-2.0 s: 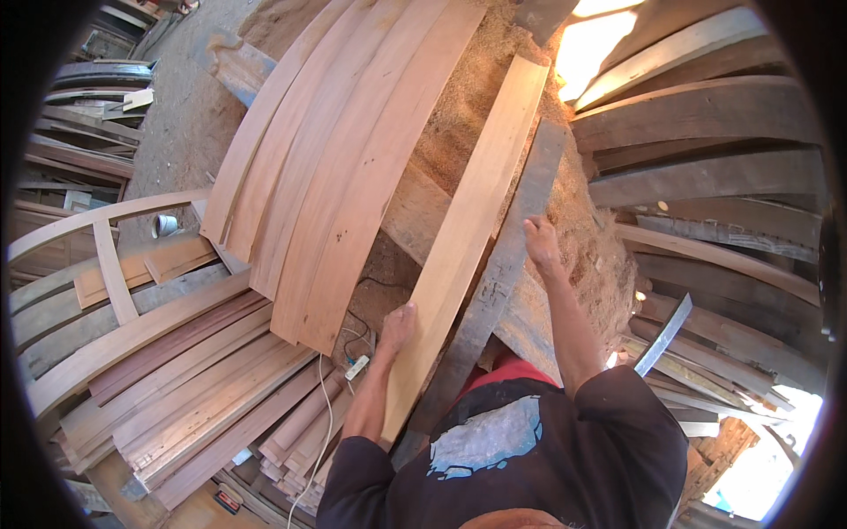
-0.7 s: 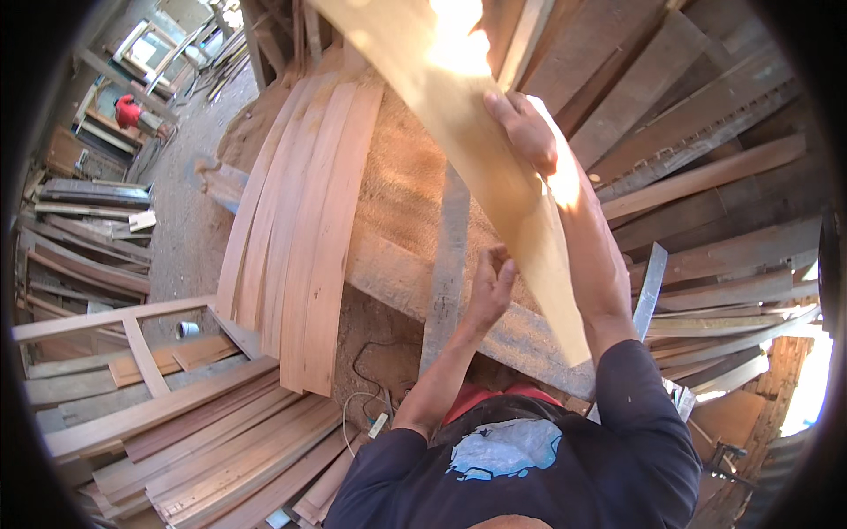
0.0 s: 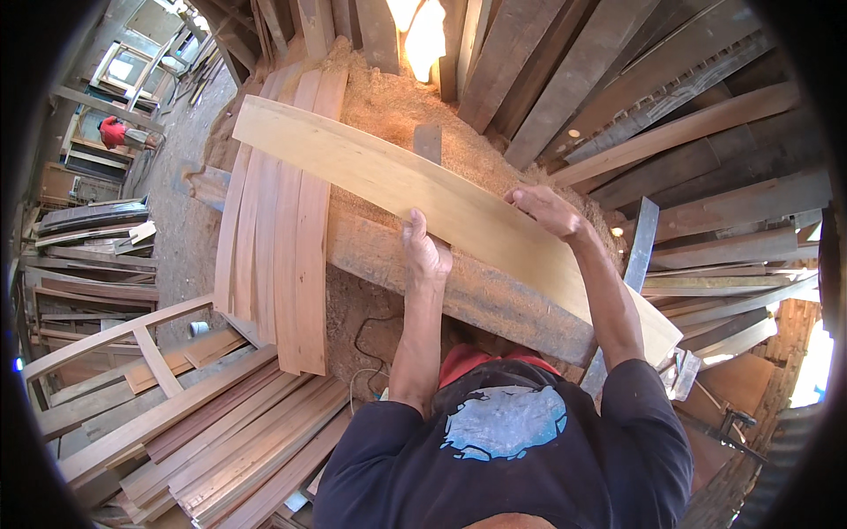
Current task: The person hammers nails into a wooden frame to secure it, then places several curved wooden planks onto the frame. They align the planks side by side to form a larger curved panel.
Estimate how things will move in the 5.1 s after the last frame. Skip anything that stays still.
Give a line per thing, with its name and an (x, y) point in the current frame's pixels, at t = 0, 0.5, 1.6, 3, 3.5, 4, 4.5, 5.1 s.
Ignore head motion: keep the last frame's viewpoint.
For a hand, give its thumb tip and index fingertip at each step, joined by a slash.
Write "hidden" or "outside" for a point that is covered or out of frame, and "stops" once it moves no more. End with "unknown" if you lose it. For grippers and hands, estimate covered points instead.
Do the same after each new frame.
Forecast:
pale yellow wooden plank: (470, 218) (481, 220) (526, 215) (545, 234) (536, 230) (536, 215) stops
wide dark grey board: (427, 148) (427, 148) (424, 253) (452, 259) (450, 263) (447, 268) (441, 280) (443, 274)
left hand: (415, 210)/(416, 193) (448, 230)/(460, 226) (430, 318)/(390, 297) (446, 306)/(413, 284) (446, 308)/(415, 286) (451, 324)/(413, 300) stops
right hand: (511, 197)/(505, 208) (518, 224)/(528, 236) (539, 195)/(554, 210) (559, 216)/(568, 228) (560, 218)/(568, 222) (533, 243)/(538, 243) (469, 243)/(470, 251) (470, 243)/(481, 255)

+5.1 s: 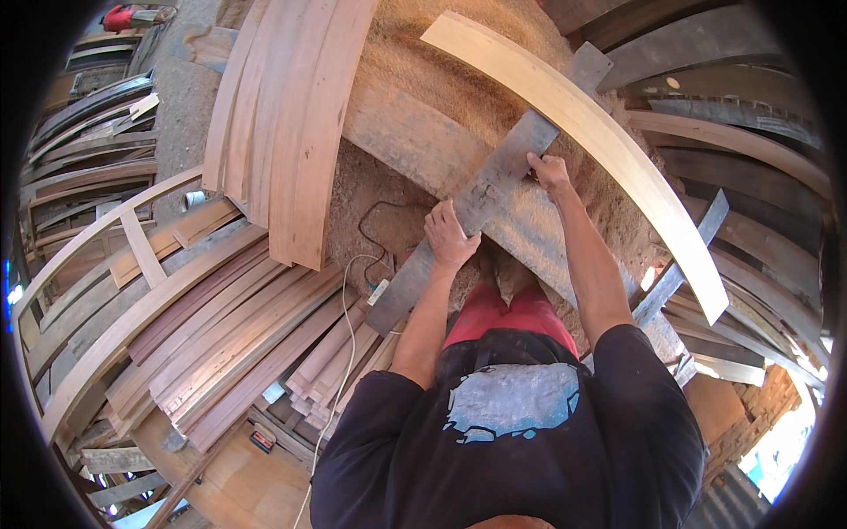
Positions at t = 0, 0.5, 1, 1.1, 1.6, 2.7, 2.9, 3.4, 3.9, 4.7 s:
wide dark grey board: (492, 183) (490, 187) (495, 172) (491, 177) (486, 168) (483, 177) (489, 176) (486, 187) (485, 191) (476, 175)
wooden-handled hammer: (656, 364) (656, 364) (656, 364) (656, 364) (656, 364) (652, 255) (575, 217) (544, 201) (539, 198) (510, 268)
left hand: (476, 234)/(449, 200) (470, 239)/(442, 202) (477, 224)/(448, 183) (478, 223)/(451, 183) (467, 218)/(443, 181) (474, 222)/(446, 186) (479, 225)/(451, 189) (479, 233)/(451, 198) (479, 234)/(452, 198) (463, 222)/(436, 187)
right hand: (526, 152)/(536, 169) (521, 159)/(530, 176) (553, 197)/(559, 193) (574, 221)/(579, 218) (644, 339)/(655, 351) (627, 292)/(633, 292) (567, 268)/(578, 258) (544, 251)/(555, 235) (539, 247)/(551, 232) (496, 303)/(507, 301)

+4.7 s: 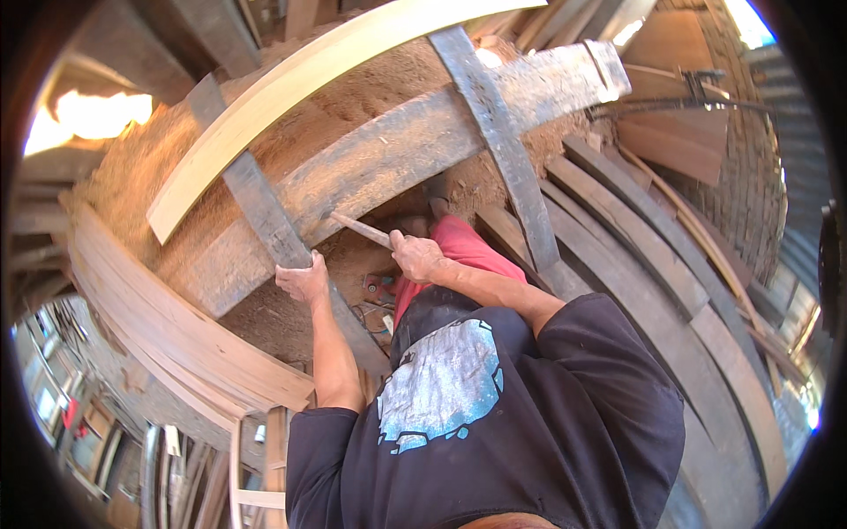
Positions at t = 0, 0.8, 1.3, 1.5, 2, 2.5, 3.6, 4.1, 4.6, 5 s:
wide dark grey board: (275, 227) (276, 224) (271, 221) (271, 220) (277, 219) (277, 213) (300, 239) (290, 224) (282, 218) (280, 227)
wooden-handled hammer: (364, 230) (360, 204) (353, 206) (347, 199) (347, 191) (328, 193) (339, 166) (343, 175) (307, 182) (313, 192)
left hand: (314, 253)/(274, 267) (317, 253)/(278, 266) (316, 254)/(276, 268) (315, 253)/(275, 267) (322, 249)/(276, 261) (323, 249)/(279, 258) (359, 338)/(365, 342) (351, 328)/(354, 330) (361, 335)/(363, 336) (329, 278)/(292, 297)
right hand: (396, 255)/(400, 243) (403, 223)/(406, 208) (401, 209)/(395, 194) (394, 202)/(389, 186) (381, 221)/(390, 206) (361, 221)/(371, 206) (370, 192)/(386, 186) (377, 197)/(387, 189) (347, 202)/(356, 187) (347, 202)/(347, 183)

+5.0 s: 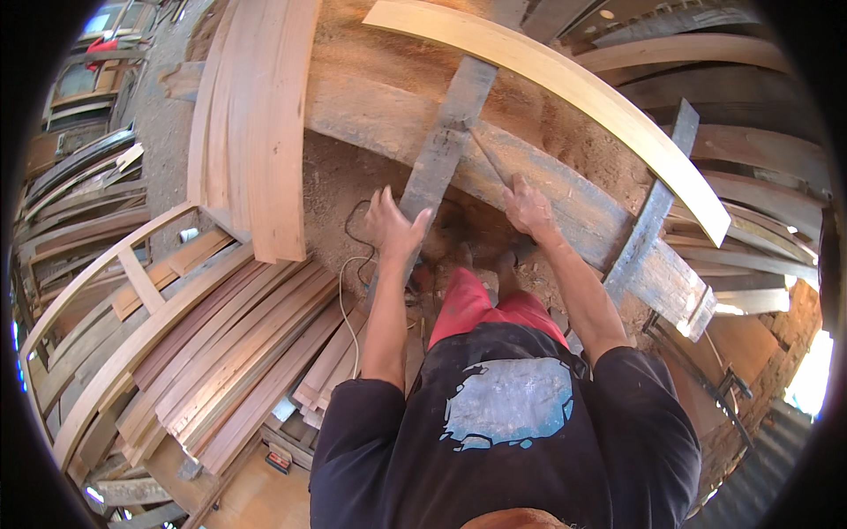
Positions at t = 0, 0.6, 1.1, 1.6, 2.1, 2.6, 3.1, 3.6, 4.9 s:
wooden-handled hammer: (488, 156) (482, 159) (481, 121) (524, 143) (485, 139) (486, 149) (481, 162) (485, 159) (474, 175)
left hand: (424, 213)/(383, 190) (449, 174)/(411, 149) (451, 173)/(414, 146) (454, 171)/(414, 145) (452, 162)/(413, 136) (444, 172)/(406, 150) (405, 190)/(400, 200) (405, 189)/(400, 200) (425, 201)/(405, 189)
right hand: (506, 192)/(516, 182) (498, 197)/(510, 186) (495, 170)/(505, 158) (494, 157)/(502, 150) (500, 167)/(515, 161) (498, 188)/(509, 176) (502, 196)/(516, 188) (492, 201)/(507, 199) (459, 210)/(470, 217)

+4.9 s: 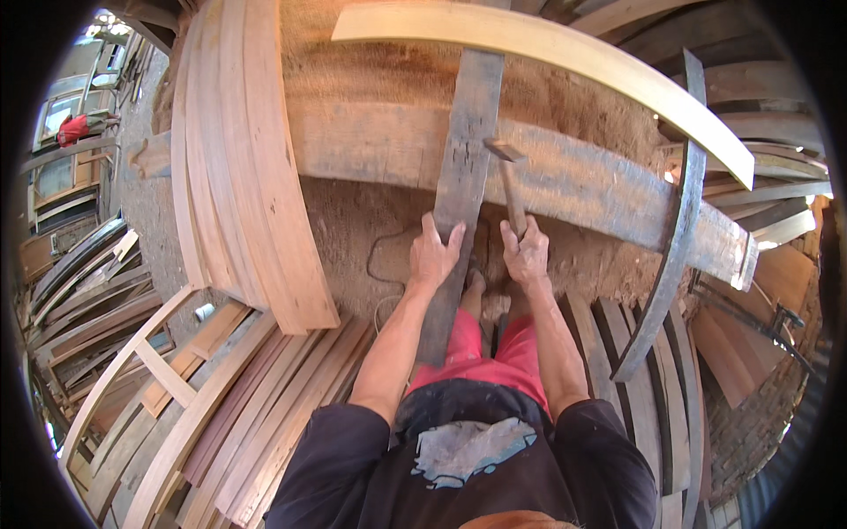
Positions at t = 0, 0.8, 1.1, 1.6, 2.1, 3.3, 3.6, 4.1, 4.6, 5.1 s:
wooden-handled hammer: (511, 185) (548, 216) (521, 176) (586, 204) (617, 247) (498, 172) (503, 192) (525, 208) (518, 160) (529, 213)
left hand: (462, 227)/(434, 218) (462, 231)/(432, 222) (462, 229)/(432, 219) (462, 228)/(431, 218) (464, 226)/(433, 217) (457, 237)/(439, 243) (451, 222)/(432, 229) (451, 231)/(432, 236) (447, 231)/(428, 237) (462, 250)/(441, 226)
right hand: (506, 228)/(518, 233) (516, 236)/(529, 234) (517, 218)/(532, 216) (521, 229)/(535, 227) (542, 237)/(547, 228) (529, 221)/(536, 204) (527, 224)/(538, 209) (555, 209)/(572, 194) (532, 203)/(549, 189) (491, 228)/(484, 236)

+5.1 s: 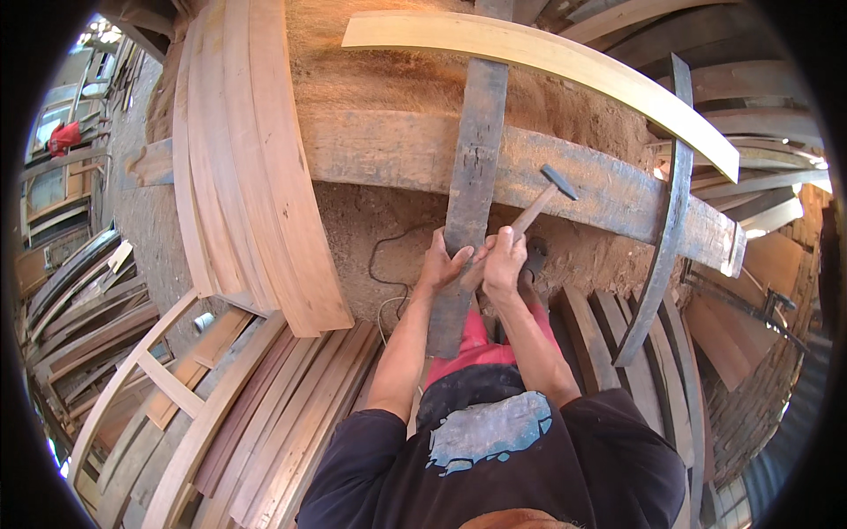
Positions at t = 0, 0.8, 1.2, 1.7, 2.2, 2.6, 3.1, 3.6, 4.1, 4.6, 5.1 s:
wooden-handled hammer: (532, 212) (540, 198) (557, 226) (537, 194) (543, 180) (544, 181) (552, 179) (397, 181) (318, 201) stops
left hand: (469, 248)/(448, 226) (469, 247)/(448, 228) (468, 244)/(445, 229) (468, 240)/(445, 226) (467, 237)/(442, 224) (467, 240)/(442, 225) (468, 242)/(441, 227) (471, 244)/(442, 229) (479, 244)/(449, 231) (327, 313)/(331, 331) (335, 313)/(338, 313)
right hand: (498, 226)/(491, 234) (519, 228)/(525, 230) (534, 229)/(545, 220) (535, 221)/(545, 215) (531, 210)/(542, 204) (537, 212)/(549, 208) (535, 217)/(548, 214) (438, 201)/(445, 201) (490, 171)/(492, 166) (531, 163)/(540, 158) (480, 181)/(501, 148)

